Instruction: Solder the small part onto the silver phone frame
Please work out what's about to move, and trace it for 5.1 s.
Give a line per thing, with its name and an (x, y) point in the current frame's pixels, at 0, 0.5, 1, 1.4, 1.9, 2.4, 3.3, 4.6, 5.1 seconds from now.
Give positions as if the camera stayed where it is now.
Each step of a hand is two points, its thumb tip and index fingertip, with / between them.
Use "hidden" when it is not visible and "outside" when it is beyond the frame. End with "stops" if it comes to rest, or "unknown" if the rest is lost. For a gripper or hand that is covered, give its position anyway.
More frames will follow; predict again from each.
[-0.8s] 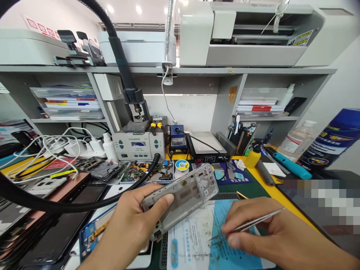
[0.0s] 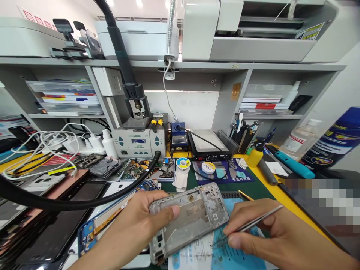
silver phone frame: (189, 221) (203, 227) (204, 227) (205, 227) (206, 229) (206, 229) (206, 230) (207, 225) (207, 225)
metal tweezers: (249, 225) (249, 199) (236, 194) (236, 194) (237, 194) (236, 194) (236, 195) hidden hidden
left hand: (187, 211)/(181, 218) (189, 216)/(189, 203) (190, 258)/(191, 201) (187, 254)/(191, 201) (188, 253)/(191, 201) (190, 255)/(190, 200) (191, 255)/(191, 200) unknown
right hand: (230, 237)/(228, 229) (227, 203)/(225, 212) (216, 195)/(215, 203) (216, 195)/(215, 203) (217, 197)/(216, 203) (216, 199)/(216, 204) (215, 201)/(215, 206) (272, 185)/(251, 183) (183, 163)/(184, 158)

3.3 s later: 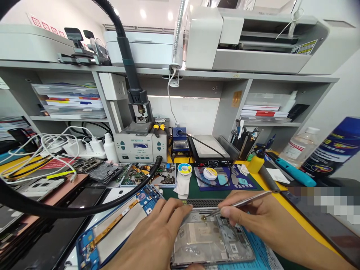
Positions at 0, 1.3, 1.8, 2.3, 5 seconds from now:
right hand: (220, 209)/(219, 214) (275, 193)/(253, 190) (186, 169)/(186, 164) (176, 169)/(178, 162) (240, 136)/(233, 137)

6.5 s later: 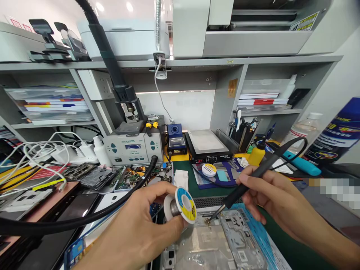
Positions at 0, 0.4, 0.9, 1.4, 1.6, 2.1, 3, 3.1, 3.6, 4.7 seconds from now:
solder wire spool with blue and yellow label: (181, 207) (184, 209) (184, 209) (186, 210) (186, 211) (186, 211) (187, 213) stops
black soldering iron: (246, 185) (246, 185) (246, 185) (246, 186) (247, 187) (247, 189) (247, 190) (247, 190) (249, 191) (252, 194)
left hand: (190, 216)/(191, 205) (190, 219)/(193, 203) (190, 219)/(194, 206) (188, 220)/(191, 215) (188, 221)/(193, 213) (189, 221)/(193, 216) (189, 224)/(193, 223) (188, 224)/(192, 222) (189, 223)/(191, 224) (191, 226)/(193, 223)
right hand: (239, 173)/(242, 187) (237, 175)/(242, 189) (236, 176)/(243, 190) (236, 177)/(242, 188) (238, 178)/(243, 189) (238, 181)/(243, 191) (239, 180)/(242, 191) (239, 181)/(242, 191) (242, 182)/(242, 190) (241, 188)/(242, 196)

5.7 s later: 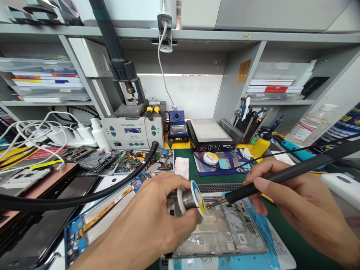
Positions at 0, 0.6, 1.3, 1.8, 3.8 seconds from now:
black soldering iron: (261, 184) (260, 184) (260, 185) (263, 184) (290, 180)
left hand: (194, 209)/(195, 209) (193, 210)/(192, 215) (195, 209)/(195, 209) (197, 207)/(198, 204) (220, 209)/(210, 190)
right hand: (250, 176)/(249, 185) (250, 177)/(250, 188) (249, 176)/(250, 188) (252, 176)/(252, 187) (254, 188)/(244, 175)

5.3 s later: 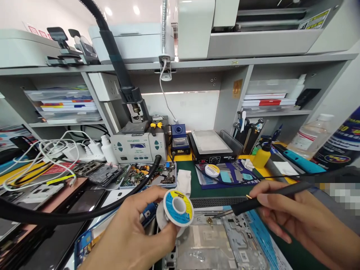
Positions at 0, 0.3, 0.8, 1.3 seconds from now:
black soldering iron: (264, 199) (265, 202) (267, 211) hidden
right hand: (256, 193)/(252, 198) (257, 196)/(252, 199) (269, 217)/(266, 212) unknown

